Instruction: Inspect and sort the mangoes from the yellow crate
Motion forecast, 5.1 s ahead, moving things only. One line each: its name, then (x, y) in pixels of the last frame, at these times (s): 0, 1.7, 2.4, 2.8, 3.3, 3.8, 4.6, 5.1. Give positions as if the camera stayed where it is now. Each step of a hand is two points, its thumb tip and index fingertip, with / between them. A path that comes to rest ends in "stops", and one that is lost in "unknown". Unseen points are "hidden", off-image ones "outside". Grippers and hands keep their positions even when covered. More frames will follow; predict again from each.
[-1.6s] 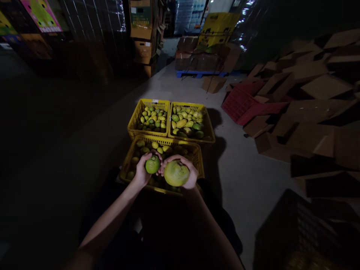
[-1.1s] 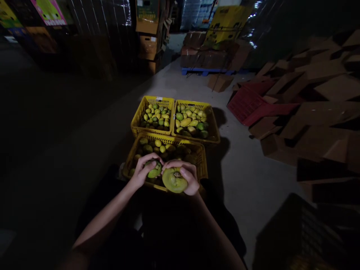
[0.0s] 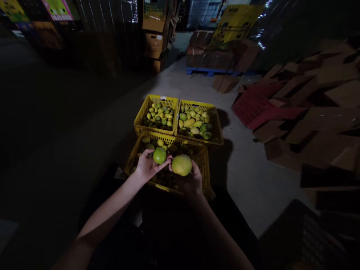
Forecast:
small green mango: (160, 155) (161, 159) (160, 161) (161, 161) (161, 160) (163, 162) (163, 155) (153, 164)
large yellow-green mango: (182, 165) (185, 162) (180, 166) (181, 166) (182, 167) (184, 167) (189, 158) (192, 170)
left hand: (155, 150)/(164, 149) (156, 149)/(168, 162) (172, 171)/(166, 154) (172, 170)/(166, 154) (172, 169)/(166, 153) (175, 172)/(169, 153) (163, 154)/(162, 144) (153, 149)/(158, 159)
right hand: (190, 160)/(183, 157) (198, 159)/(181, 157) (188, 168)/(185, 155) (183, 176)/(191, 153) (177, 178)/(191, 156) (179, 178)/(191, 158) (202, 161)/(189, 151) (209, 155)/(184, 159)

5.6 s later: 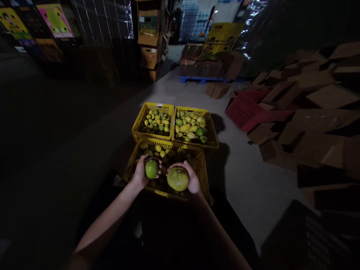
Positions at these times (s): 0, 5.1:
left hand: (152, 154)/(160, 159) (148, 154)/(151, 153)

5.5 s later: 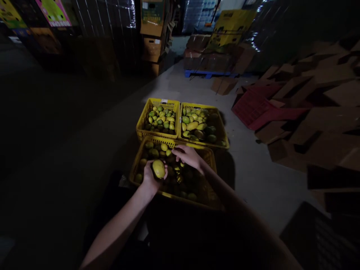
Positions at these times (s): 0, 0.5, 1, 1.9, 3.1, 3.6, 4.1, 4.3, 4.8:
yellow mango with green tinge: (159, 169) (142, 162) (147, 157) (171, 160) (174, 159) (167, 154) (166, 154) (166, 154) (168, 157)
left hand: (156, 160)/(160, 158) (140, 155)/(143, 151) (141, 152)/(144, 150) (166, 148)/(175, 146) (176, 158)/(178, 157) (164, 150)/(169, 156) (164, 151)/(167, 155) (163, 151)/(168, 154) (163, 152)/(170, 158)

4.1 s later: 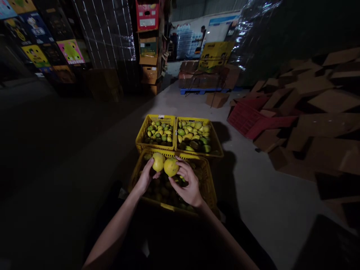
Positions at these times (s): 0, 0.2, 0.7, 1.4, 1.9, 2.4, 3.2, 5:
yellow mango with green tinge: (157, 161) (157, 161) (159, 164) (160, 163) (159, 162) (161, 164) hidden (146, 168)
right hand: (171, 179)/(176, 164) (171, 179)/(175, 164) (171, 178)/(177, 161) (176, 170)/(177, 161) (178, 166)/(176, 164) (179, 165)/(176, 164) (167, 171)/(166, 166) unknown

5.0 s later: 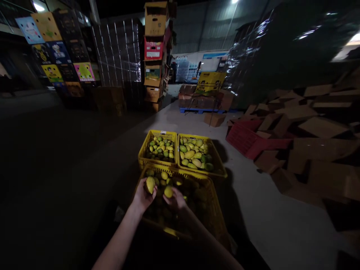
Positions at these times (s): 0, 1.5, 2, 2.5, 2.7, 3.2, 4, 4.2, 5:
small speckled yellow mango: hidden hidden hidden hidden (161, 195) (199, 196) (205, 196) (206, 198) (205, 199)
left hand: (148, 178)/(151, 180) (166, 194)/(167, 195) (152, 195)/(152, 195) (152, 213)/(151, 208) (165, 197)/(167, 191) (162, 190)/(163, 189) (154, 195)/(156, 194) (154, 197)/(156, 196) (168, 177)/(176, 180)

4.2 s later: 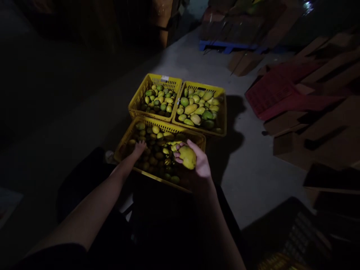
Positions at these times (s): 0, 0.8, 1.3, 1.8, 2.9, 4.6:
small speckled yellow mango: (187, 157) (184, 158) (170, 147) (165, 137) (167, 145) (152, 136)
plump bright yellow mango: hidden (152, 142) (144, 140) (140, 136) (142, 139) (143, 153)
left hand: (145, 147)/(147, 146) (149, 131)/(160, 136) (142, 128)/(147, 125) (136, 125)/(140, 122) (142, 128)/(149, 127) (146, 137)/(151, 133)
right hand: (188, 140)/(185, 144) (184, 144)/(183, 145) (179, 135)/(172, 134) (171, 131)/(169, 130) (173, 133)/(166, 133) (136, 158)/(142, 141)

